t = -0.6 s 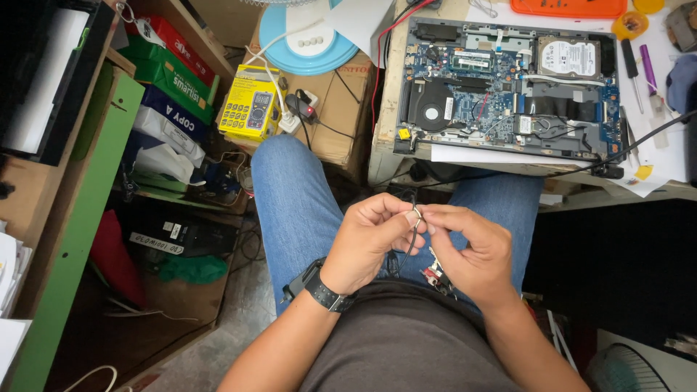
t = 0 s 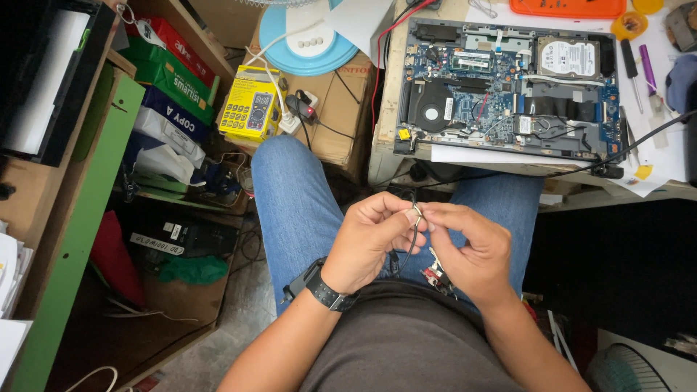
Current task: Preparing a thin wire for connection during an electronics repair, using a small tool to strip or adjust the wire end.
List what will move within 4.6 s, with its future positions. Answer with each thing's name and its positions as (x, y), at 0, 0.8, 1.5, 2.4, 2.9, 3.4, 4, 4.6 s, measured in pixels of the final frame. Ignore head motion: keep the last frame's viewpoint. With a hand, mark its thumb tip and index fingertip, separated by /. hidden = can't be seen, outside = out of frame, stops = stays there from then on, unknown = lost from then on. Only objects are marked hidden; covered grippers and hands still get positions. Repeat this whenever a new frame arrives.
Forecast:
right hand: (430, 220)/(423, 214) (430, 218)/(424, 215) (439, 218)/(434, 209) (437, 219)/(427, 217) (435, 220)/(425, 216) (435, 221)/(425, 215) (436, 216)/(425, 211) (448, 208)/(446, 198)

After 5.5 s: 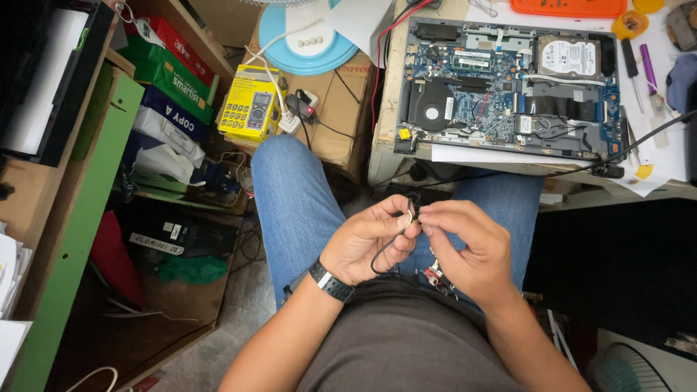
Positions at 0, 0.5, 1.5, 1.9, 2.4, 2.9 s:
right hand: (429, 223)/(421, 219) (431, 224)/(420, 222) (434, 223)/(423, 220) (432, 222)/(422, 220) (450, 215)/(443, 210) (430, 231)/(421, 226)

